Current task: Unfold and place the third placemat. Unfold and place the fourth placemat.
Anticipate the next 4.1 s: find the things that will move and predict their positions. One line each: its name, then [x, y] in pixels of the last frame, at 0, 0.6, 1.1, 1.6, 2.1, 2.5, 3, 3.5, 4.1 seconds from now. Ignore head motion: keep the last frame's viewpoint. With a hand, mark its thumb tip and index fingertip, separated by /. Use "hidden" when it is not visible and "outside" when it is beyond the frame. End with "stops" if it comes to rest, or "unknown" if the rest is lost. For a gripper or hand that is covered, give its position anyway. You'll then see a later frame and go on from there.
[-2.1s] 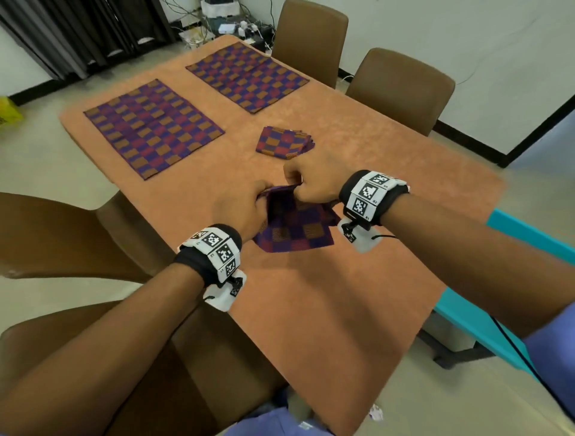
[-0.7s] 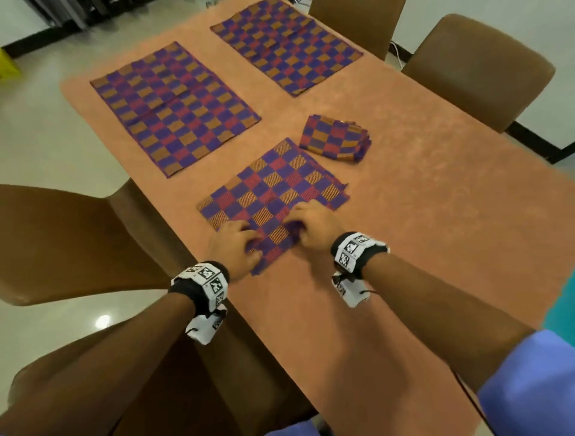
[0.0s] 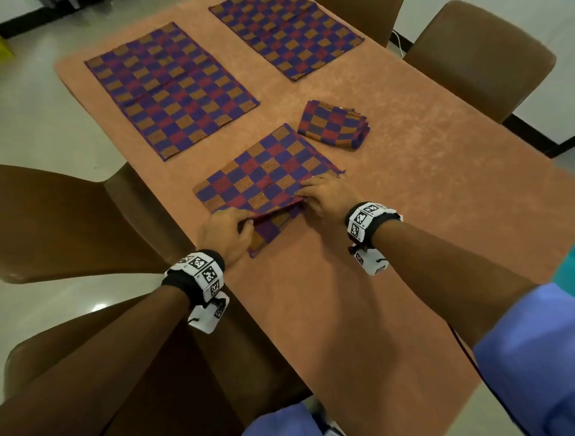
purple checkered placemat: [267, 183] [333, 248] [364, 296] [364, 307] [376, 311] [379, 315] [327, 271] [320, 255] [320, 255]
purple checkered placemat: [332, 125] [332, 125] [332, 125] [332, 125] [332, 125] [332, 125] [332, 125] [331, 120] [358, 185]
left hand: [250, 219]/[253, 214] [356, 343]/[360, 335] [341, 319]/[337, 295] [283, 254]/[278, 247] [302, 274]/[300, 260] [302, 274]/[310, 254] [234, 204]/[238, 195] [290, 222]/[289, 199] [333, 206]/[323, 174]
right hand: [305, 199]/[297, 194] [419, 307]/[400, 299] [455, 337]/[434, 329] [338, 224]/[316, 206] [348, 240]/[329, 224] [338, 236]/[317, 224] [292, 164]/[288, 166] [318, 143]/[324, 129] [383, 181]/[374, 180]

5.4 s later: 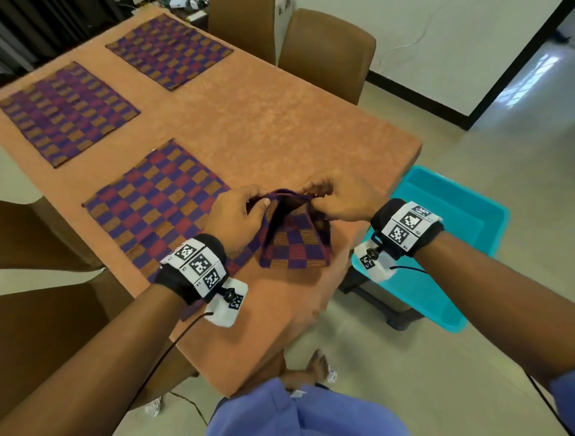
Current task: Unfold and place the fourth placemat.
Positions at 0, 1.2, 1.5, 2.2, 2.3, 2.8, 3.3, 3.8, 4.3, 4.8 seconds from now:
purple checkered placemat: [293, 232] [251, 44] [257, 117] [254, 123] [254, 123] [273, 122] [316, 168] [329, 178] [314, 158] [318, 171]
left hand: [266, 197]/[272, 199] [206, 33]/[216, 31] [217, 134]/[220, 131] [244, 148]/[248, 148] [239, 139]/[243, 141] [271, 142]/[275, 144] [285, 163]/[283, 159] [253, 140]/[245, 145] [230, 132]/[229, 114] [226, 121]/[218, 117]
right hand: [314, 201]/[300, 195] [270, 44]/[261, 39] [252, 157]/[243, 156] [286, 124]/[273, 118] [284, 120]/[273, 117] [323, 122]/[316, 125] [363, 142]/[352, 148] [295, 92]/[303, 89] [304, 82]/[286, 68] [292, 87]/[281, 81]

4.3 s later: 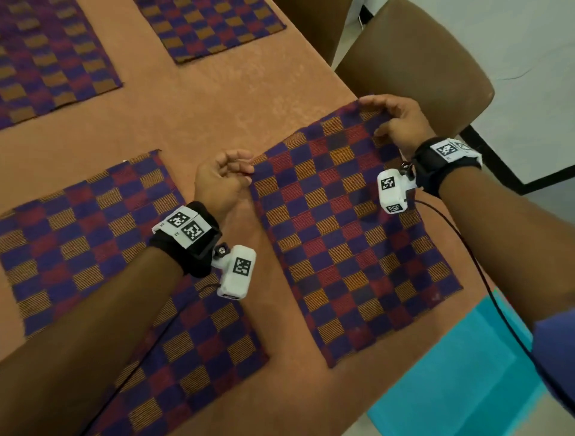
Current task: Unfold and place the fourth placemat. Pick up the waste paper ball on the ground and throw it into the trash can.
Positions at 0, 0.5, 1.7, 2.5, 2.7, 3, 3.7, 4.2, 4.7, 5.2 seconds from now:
purple checkered placemat: [349, 229] [346, 238] [324, 199] [324, 199] [324, 199] hidden hidden hidden hidden hidden
left hand: [244, 184]/[250, 161] [243, 152]/[233, 143] [326, 281]/[323, 244] outside outside outside outside outside outside outside
right hand: [378, 136]/[360, 106] [355, 130]/[343, 114] [392, 251]/[398, 231] outside outside outside outside/[271, 424] outside outside outside

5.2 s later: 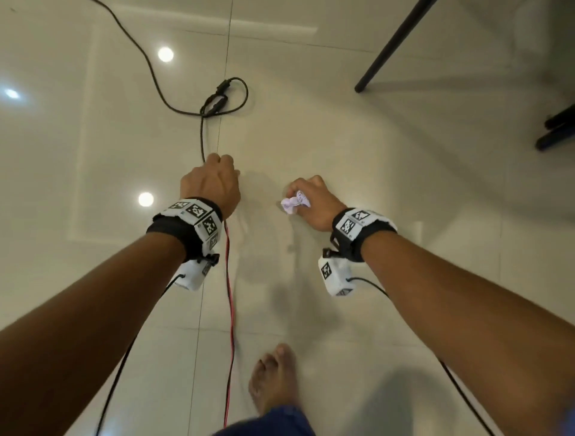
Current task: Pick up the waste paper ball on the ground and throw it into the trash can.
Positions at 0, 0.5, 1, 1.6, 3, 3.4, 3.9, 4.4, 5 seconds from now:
crumpled paper ball: [290, 204] outside hidden hidden hidden outside outside outside hidden
right hand: [291, 207]/[291, 202] [193, 62]/[264, 63] unknown

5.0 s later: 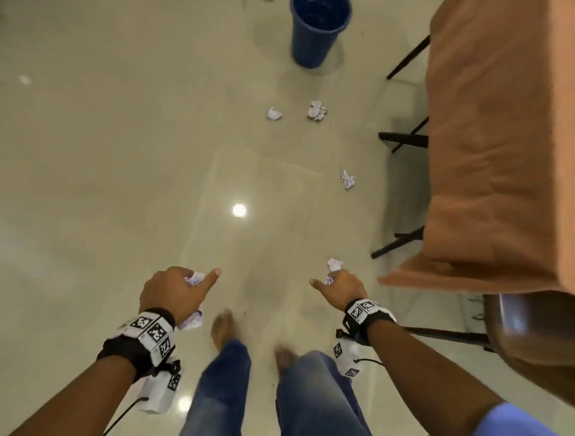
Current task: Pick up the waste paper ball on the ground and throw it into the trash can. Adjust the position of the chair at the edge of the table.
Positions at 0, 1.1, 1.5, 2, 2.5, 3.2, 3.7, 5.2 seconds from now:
crumpled paper ball: [191, 320] [283, 162] [293, 136] [281, 119] [208, 107] outside outside hidden
crumpled paper ball: [195, 279] [298, 155] hidden hidden hidden hidden hidden hidden
crumpled paper ball: [335, 264] [317, 220] [341, 176] [298, 150] [269, 114] [316, 15] hidden hidden
crumpled paper ball: [316, 111] [316, 111] [316, 111] [298, 111] [220, 89] outside outside outside
crumpled paper ball: [274, 114] [274, 114] [274, 114] hidden hidden [312, 25] hidden hidden
left hand: [218, 266]/[190, 300] [302, 158]/[292, 159] [310, 129]/[318, 113] [301, 114]/[294, 113] [222, 97]/[214, 98] outside outside outside
right hand: [310, 279]/[326, 287] [315, 211]/[320, 213] [337, 172]/[341, 174] [295, 145]/[306, 139] [267, 109]/[269, 109] [310, 2]/[319, 4] outside [374, 19]/[371, 10]

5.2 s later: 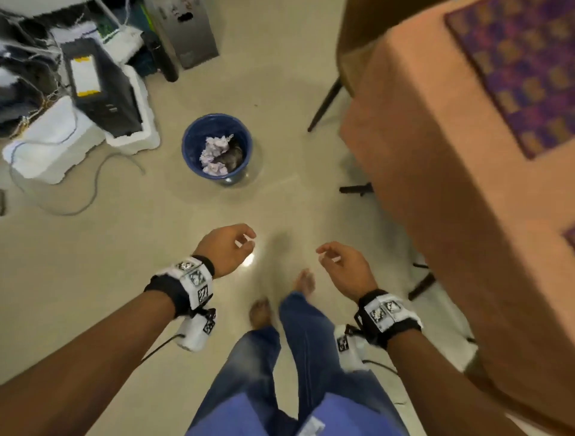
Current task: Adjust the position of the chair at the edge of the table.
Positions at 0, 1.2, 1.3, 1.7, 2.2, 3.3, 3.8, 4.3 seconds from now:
brown chair: hidden outside outside outside [492, 336] stops
left hand: [253, 244]/[256, 241] outside outside outside outside outside outside outside
right hand: [323, 259]/[315, 256] outside outside outside outside outside outside outside

